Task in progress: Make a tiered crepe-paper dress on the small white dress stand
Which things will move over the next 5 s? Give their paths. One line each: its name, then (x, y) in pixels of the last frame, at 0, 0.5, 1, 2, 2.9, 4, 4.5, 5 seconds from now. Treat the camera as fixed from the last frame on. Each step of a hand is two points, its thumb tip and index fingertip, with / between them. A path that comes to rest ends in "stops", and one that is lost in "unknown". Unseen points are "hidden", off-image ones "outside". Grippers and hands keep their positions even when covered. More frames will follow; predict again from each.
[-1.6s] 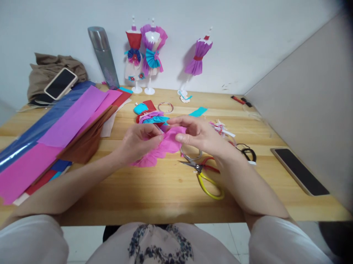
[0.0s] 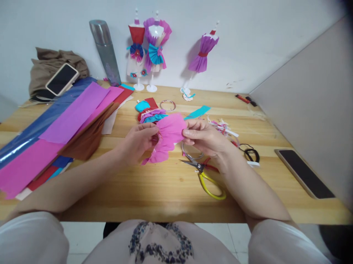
pink gathered crepe-paper ruffle: (167, 136) (170, 143) (168, 141) (168, 142) (168, 150) (174, 154) (176, 157) (175, 163)
left hand: (164, 129)/(157, 135) (166, 135)/(158, 141) (170, 135)/(159, 144) (169, 137)/(161, 146) (170, 147)/(166, 153) (171, 157)/(166, 158) (172, 157)/(166, 158) (174, 161)/(166, 163)
right hand: (181, 133)/(183, 136) (180, 142)/(173, 136) (172, 147)/(175, 144) (178, 132)/(180, 132) (169, 144)/(172, 146) (172, 144)/(176, 148) (176, 137)/(180, 141) (190, 120)/(185, 124)

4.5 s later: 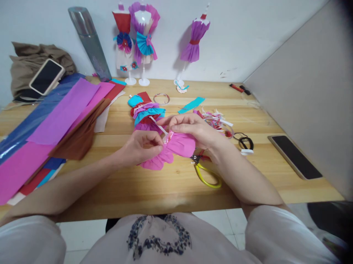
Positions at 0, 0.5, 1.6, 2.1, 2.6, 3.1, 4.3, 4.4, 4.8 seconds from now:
pink gathered crepe-paper ruffle: (169, 150) (168, 156) (159, 136) (160, 136) (152, 134) (155, 133) (159, 134) (158, 134) (155, 132)
left hand: (165, 151)/(160, 152) (167, 154)/(159, 156) (153, 135)/(149, 135) (157, 133)/(151, 133) (150, 123)/(144, 124) (151, 123)/(146, 125) (157, 130)/(150, 131) (156, 129)/(150, 131) (152, 124)/(147, 126)
right hand: (168, 130)/(173, 134) (181, 111)/(177, 116) (172, 123)/(180, 128) (170, 124)/(175, 129) (160, 143)/(160, 132) (167, 131)/(172, 133) (170, 120)/(179, 128) (171, 120)/(179, 127) (170, 122)/(174, 134)

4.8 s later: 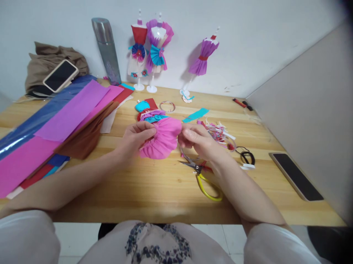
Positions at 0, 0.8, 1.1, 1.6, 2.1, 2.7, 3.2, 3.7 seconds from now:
pink gathered crepe-paper ruffle: (163, 139) (168, 141) (171, 141) (172, 144) (173, 144) (168, 153) (170, 150) (168, 150)
left hand: (160, 131)/(155, 132) (167, 137)/(159, 137) (168, 141)/(166, 133) (166, 147)/(165, 140) (170, 147)/(162, 149) (167, 146)/(162, 153) (173, 149)/(163, 150) (168, 146)/(161, 145)
right hand: (179, 131)/(181, 143) (164, 142)/(160, 135) (161, 148)/(163, 137) (162, 152)/(163, 139) (169, 141)/(171, 135) (168, 144)/(167, 137) (167, 148)/(167, 137) (174, 142)/(166, 139)

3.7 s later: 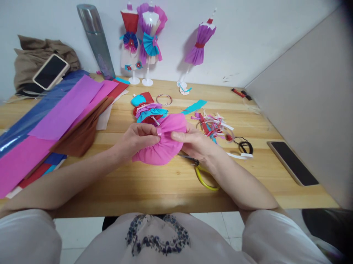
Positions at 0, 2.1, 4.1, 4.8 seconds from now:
pink gathered crepe-paper ruffle: (164, 143) (161, 134) (165, 133) (163, 127)
left hand: (164, 140)/(157, 139) (159, 129)/(153, 129) (160, 131)/(155, 132) (156, 125)/(151, 126)
right hand: (169, 135)/(161, 132) (168, 134)/(169, 135) (174, 125)/(184, 136) (173, 129)/(172, 128)

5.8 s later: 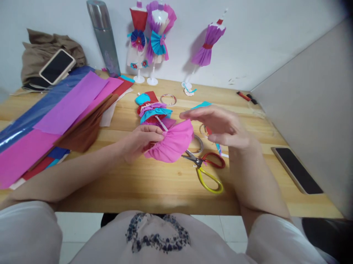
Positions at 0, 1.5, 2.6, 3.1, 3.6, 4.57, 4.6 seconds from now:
pink gathered crepe-paper ruffle: (173, 143) (173, 136) (179, 133) (174, 134) (171, 136) (166, 129) (166, 129)
left hand: (166, 140)/(161, 139) (171, 140)/(168, 130) (170, 137)/(166, 137) (161, 129)/(150, 141) (162, 131)/(159, 138) (158, 124)/(158, 127) (158, 123)/(158, 127)
right hand: (201, 140)/(189, 119) (167, 132)/(165, 123) (181, 118)/(183, 117) (183, 119)/(184, 115) (184, 119)/(180, 117) (189, 121)/(168, 136) (188, 123)/(168, 137)

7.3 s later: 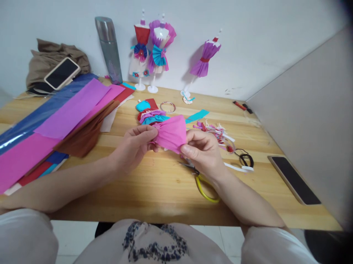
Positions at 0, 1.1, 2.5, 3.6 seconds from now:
pink gathered crepe-paper ruffle: (170, 133) (173, 148) (177, 160) (196, 138)
left hand: (161, 130)/(156, 138) (163, 144)/(155, 152) (169, 151)/(164, 159) (155, 129)/(172, 155)
right hand: (180, 146)/(183, 151) (205, 124)/(205, 139) (174, 150)/(167, 151) (191, 133)/(187, 129)

